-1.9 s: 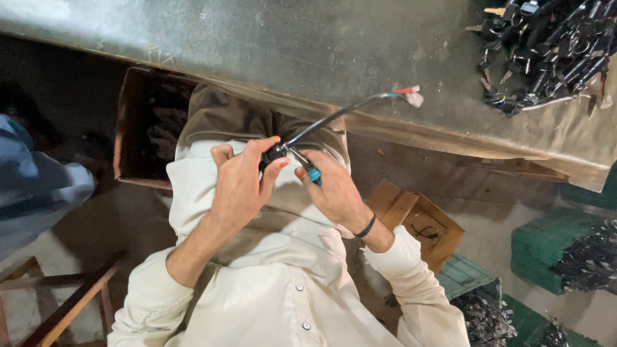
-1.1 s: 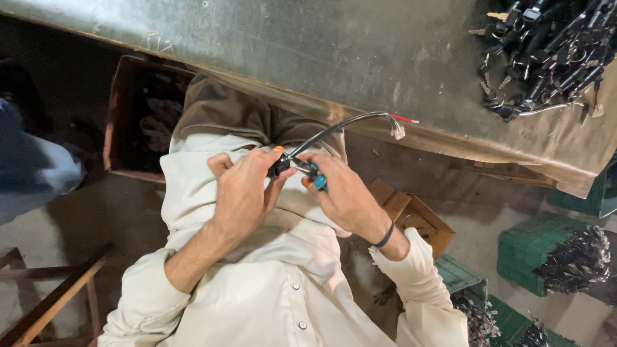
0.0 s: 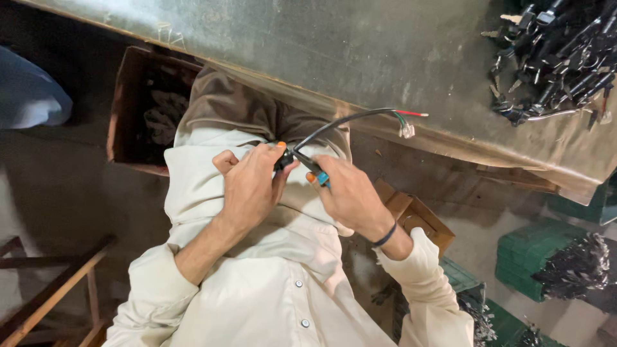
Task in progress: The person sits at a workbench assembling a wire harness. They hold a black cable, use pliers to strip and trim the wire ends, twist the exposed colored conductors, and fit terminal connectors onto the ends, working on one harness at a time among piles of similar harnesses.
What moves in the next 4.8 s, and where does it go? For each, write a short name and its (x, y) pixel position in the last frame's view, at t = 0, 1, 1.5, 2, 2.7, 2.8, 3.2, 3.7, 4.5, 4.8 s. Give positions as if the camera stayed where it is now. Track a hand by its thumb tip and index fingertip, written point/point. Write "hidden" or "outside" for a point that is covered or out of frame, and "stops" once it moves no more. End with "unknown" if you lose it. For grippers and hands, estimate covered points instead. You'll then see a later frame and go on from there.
blue-handled pliers: (317, 173) outside stops
black key-switch wire harness: hidden hidden outside (328, 105) (279, 121) (284, 118) (389, 179) (365, 179) (374, 232) (363, 212)
left hand: (293, 167)/(282, 149) outside outside (228, 94)/(255, 77) (239, 80)/(265, 58) (221, 70)/(246, 39) (306, 169)/(318, 136) (290, 188)/(303, 188) (289, 205)/(289, 187) (310, 204)/(310, 186)
right hand: (317, 181)/(316, 158) (407, 71)/(437, 46) (411, 76)/(438, 57) (396, 131)/(396, 117) (326, 202)/(343, 206) (339, 208)/(357, 212) (329, 178)/(337, 163) (318, 185)/(324, 174) (315, 212)/(316, 199) (321, 206)/(315, 192)

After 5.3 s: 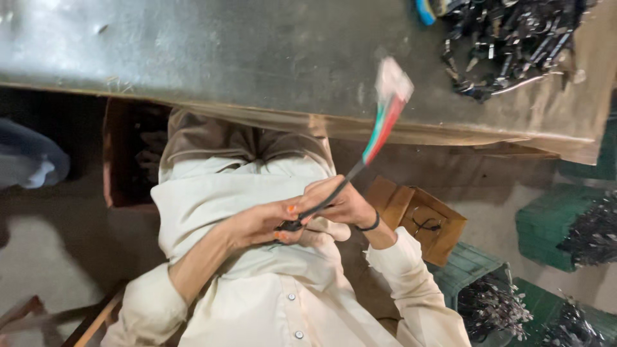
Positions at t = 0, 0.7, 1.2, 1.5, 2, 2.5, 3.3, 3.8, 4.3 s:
blue-handled pliers: (426, 10) (424, 2) (285, 182) (274, 165) (286, 173) (283, 181) (294, 182) (283, 182) (318, 133)
black key-switch wire harness: (345, 181) (311, 71) (297, 94) (304, 115) (303, 115) (295, 110) (320, 137) (303, 110) (476, 8)
left hand: (297, 208)/(314, 212) (255, 166)/(244, 137) (244, 160)/(234, 138) (250, 168)/(240, 150) (258, 178)/(246, 160) (257, 173)/(246, 154) (270, 197)/(261, 178) (260, 175)/(248, 162) (404, 71)/outside
right hand: (310, 215)/(305, 207) outside (297, 202)/(288, 179) (287, 184)/(284, 165) (287, 182)/(281, 160) (280, 189)/(281, 169) (285, 183)/(291, 177) (284, 190)/(286, 175) (362, 94)/(372, 68)

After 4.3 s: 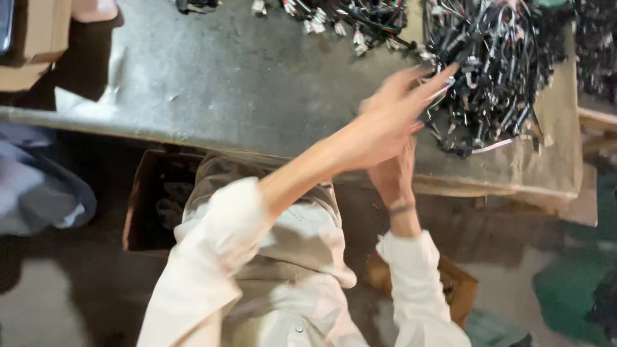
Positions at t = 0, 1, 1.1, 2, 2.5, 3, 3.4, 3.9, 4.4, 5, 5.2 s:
blue-handled pliers: (325, 181) (389, 94) stops
black key-switch wire harness: hidden outside outside (248, 168) (288, 196) (357, 210) (349, 209) (365, 243) (373, 237) (381, 201) (337, 192)
left hand: (394, 131)/(419, 79) (230, 9)/outside outside (284, 192)/(292, 185) (259, 160)/(278, 146) (300, 203)/(287, 183) (293, 219)/(288, 200) (284, 239)/(281, 227) (302, 231)/(295, 217) (310, 213)/(313, 185) (304, 208)/(303, 175)
right hand: (362, 150)/(370, 129) (364, 123)/(371, 121) (366, 122)/(372, 120) (304, 227)/(306, 219) (333, 242)/(347, 247) (325, 221)/(334, 204) (304, 212)/(305, 205) (313, 234)/(307, 220) (317, 232)/(307, 221) (325, 207)/(319, 201) (314, 202)/(310, 194)

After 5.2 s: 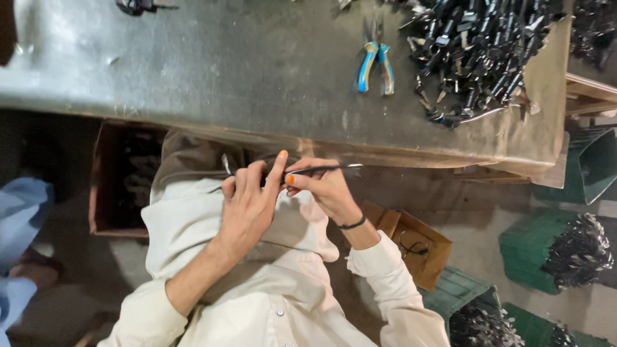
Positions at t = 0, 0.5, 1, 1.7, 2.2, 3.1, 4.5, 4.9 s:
blue-handled pliers: (375, 58) (352, 94) (274, 176) (282, 187) (277, 194) (293, 202) (393, 76) (393, 79)
black key-switch wire harness: (318, 169) (253, 88) (287, 143) (299, 156) (290, 129) (309, 179) hidden hidden
black key-switch wire harness: (135, 5) (135, 5) hidden hidden hidden hidden outside (216, 25)
left hand: (283, 187)/(281, 151) (234, 158)/(210, 133) (244, 192)/(238, 177) (258, 202)/(248, 184) (251, 188)/(239, 170) (272, 227)/(263, 204) outside (220, 71)/(216, 66)
right hand: (293, 180)/(289, 171) (352, 113)/(361, 111) (277, 186)/(283, 173) (274, 185)/(273, 170) (273, 204)/(276, 187) (278, 194)/(288, 196) (362, 103)/(380, 85) (369, 106)/(387, 87)

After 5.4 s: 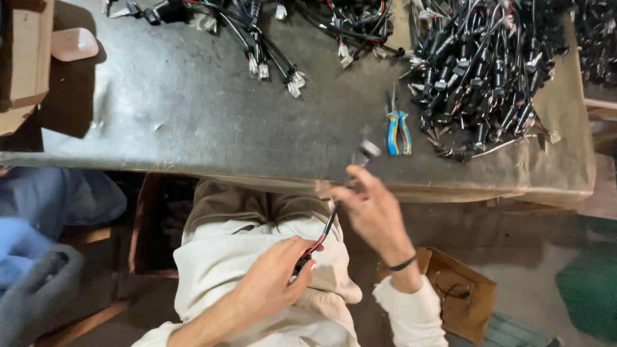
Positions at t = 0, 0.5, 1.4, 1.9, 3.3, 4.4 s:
black key-switch wire harness: (330, 222) (323, 218) (314, 236) (292, 235) (339, 223) (387, 225)
left hand: (313, 264)/(315, 249) (284, 254)/(292, 233) (258, 225)/(255, 196) (236, 189)/(252, 182) (272, 198)/(268, 178) (299, 245)/(301, 237)
right hand: (339, 201)/(343, 182) (362, 201)/(358, 187) (370, 231)/(365, 228) (332, 264)/(336, 260) (407, 260)/(427, 243) (320, 242)/(318, 232)

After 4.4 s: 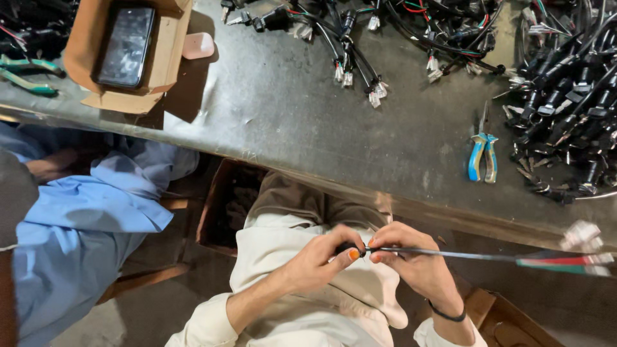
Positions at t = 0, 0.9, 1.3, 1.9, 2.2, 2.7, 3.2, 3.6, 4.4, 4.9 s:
blue-handled pliers: (483, 147) (483, 147) (483, 147) (483, 147) (483, 147) (363, 243) (351, 229) (355, 235) (345, 239) (356, 246)
black key-switch wire harness: (453, 254) (429, 257) (396, 182) (388, 225) (392, 195) (370, 181) (384, 211) (375, 222) (362, 188) (384, 228)
left hand: (352, 254)/(356, 246) (362, 253)/(360, 234) (359, 223)/(372, 207) (349, 237)/(363, 208) (338, 228)/(334, 199) (319, 218)/(313, 199) (326, 242)/(321, 223) (327, 249)/(323, 229) (322, 227)/(314, 210) (331, 257)/(324, 235)
right hand: (374, 256)/(374, 245) (372, 257)/(368, 242) (372, 235)/(368, 227) (369, 230)/(366, 225) (407, 204)/(417, 195) (368, 267)/(362, 244) (356, 233)/(361, 225) (353, 230)/(359, 219) (341, 248)/(345, 230) (349, 243)/(348, 228)

